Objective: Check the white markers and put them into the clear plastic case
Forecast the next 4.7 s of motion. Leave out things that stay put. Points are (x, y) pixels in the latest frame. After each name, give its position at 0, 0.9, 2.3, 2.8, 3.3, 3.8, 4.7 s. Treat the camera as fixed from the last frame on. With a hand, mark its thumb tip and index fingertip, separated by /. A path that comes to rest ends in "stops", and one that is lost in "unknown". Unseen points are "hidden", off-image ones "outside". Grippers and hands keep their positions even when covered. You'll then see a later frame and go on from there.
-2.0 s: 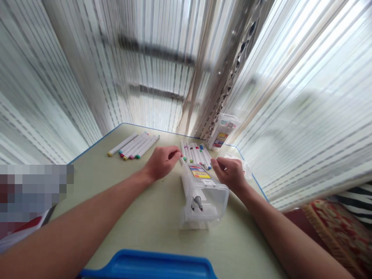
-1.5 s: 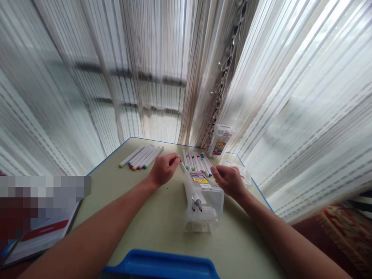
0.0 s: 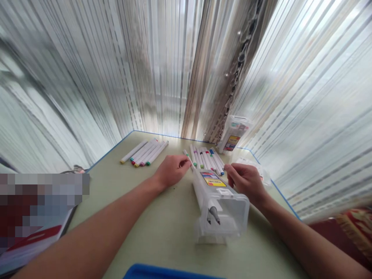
white marker with green ends: (158, 153) hidden (214, 163) (212, 159) (213, 158) (211, 163) (213, 163)
left hand: (190, 163)/(189, 170) (163, 156)/(160, 155) (203, 168)/(210, 160) (200, 157)/(201, 160) (197, 155)/(200, 156) (204, 161)/(201, 165) (201, 161)/(202, 166)
right hand: (224, 165)/(231, 183) (224, 165)/(231, 184) (237, 159)/(231, 161) (240, 159)/(235, 157) (236, 160)/(233, 159) (234, 161)/(230, 163) (235, 161)/(231, 163)

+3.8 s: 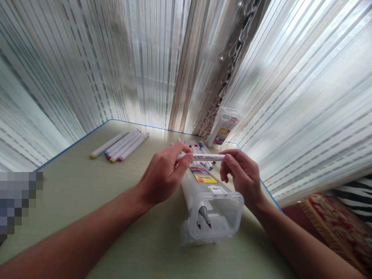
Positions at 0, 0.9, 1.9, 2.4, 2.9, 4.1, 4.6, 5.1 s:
left hand: (193, 156)/(190, 160) (190, 155)/(191, 161) (186, 157)/(190, 161) stops

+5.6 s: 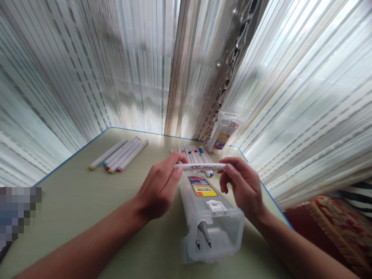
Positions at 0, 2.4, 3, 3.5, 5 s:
white marker with green ends: (201, 167) (198, 164) (200, 162) (199, 159) (198, 158)
left hand: (183, 166)/(187, 169) (178, 163)/(180, 163) (175, 159)/(179, 160) (173, 157)/(176, 156) (172, 153)/(172, 153)

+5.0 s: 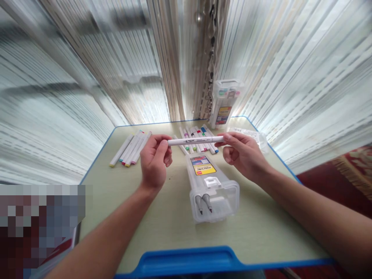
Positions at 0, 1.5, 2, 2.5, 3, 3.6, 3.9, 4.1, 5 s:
left hand: (169, 141)/(170, 141) (171, 142)/(173, 142) (171, 142)/(174, 142) (189, 150)/(179, 146) (178, 140)/(180, 139) (173, 139)/(177, 142) (180, 143)/(178, 146) (185, 147)/(181, 148) (181, 145)/(182, 146)
right hand: (223, 135)/(218, 138) (220, 138)/(217, 140) (220, 139)/(217, 140) (213, 148)/(216, 145) (221, 136)/(214, 138) (221, 138)/(214, 139) (218, 142)/(214, 140) (214, 145)/(215, 146) (220, 140)/(216, 142)

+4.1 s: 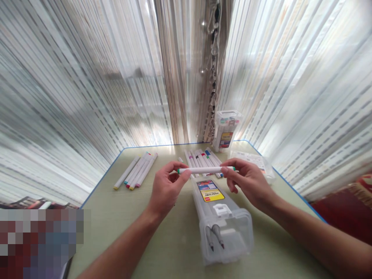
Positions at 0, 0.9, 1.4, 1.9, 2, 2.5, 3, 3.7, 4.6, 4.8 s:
left hand: (193, 171)/(188, 171) (188, 168)/(189, 170) (199, 174)/(191, 174) (185, 167)/(189, 167) (184, 166)/(189, 167) (199, 176)/(190, 174) (195, 170)/(192, 171) (194, 173)/(194, 173) (195, 172)/(193, 169) (197, 174)/(194, 171)
right hand: (221, 170)/(221, 170) (226, 164)/(222, 167) (222, 170)/(222, 168) (228, 161)/(223, 163) (229, 161)/(223, 163) (222, 171)/(224, 168) (226, 164)/(224, 167) (221, 170)/(221, 173) (224, 165)/(224, 167) (223, 167)/(221, 169)

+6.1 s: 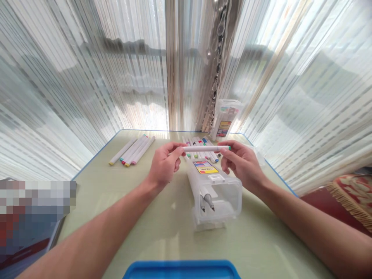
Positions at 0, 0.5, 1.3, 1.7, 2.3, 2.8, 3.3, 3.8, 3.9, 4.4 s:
white marker with green ends: (205, 148) (204, 146) (205, 145) (210, 148) (203, 146) (197, 146) (186, 145) (202, 146) stops
left hand: (186, 148)/(188, 148) (186, 149)/(187, 146) (193, 151)/(191, 142) (199, 156)/(199, 147) (183, 140)/(182, 152) (174, 144)/(175, 147) (172, 145)/(175, 147) (176, 141)/(177, 146) (178, 139)/(177, 146) (180, 137)/(177, 153)
right hand: (220, 149)/(218, 147) (220, 148)/(218, 145) (222, 144)/(220, 146) (220, 146)/(220, 149) (225, 140)/(223, 153) (232, 143)/(218, 146) (230, 145)/(218, 147) (227, 148)/(219, 144) (225, 149)/(219, 146) (224, 150)/(222, 144)

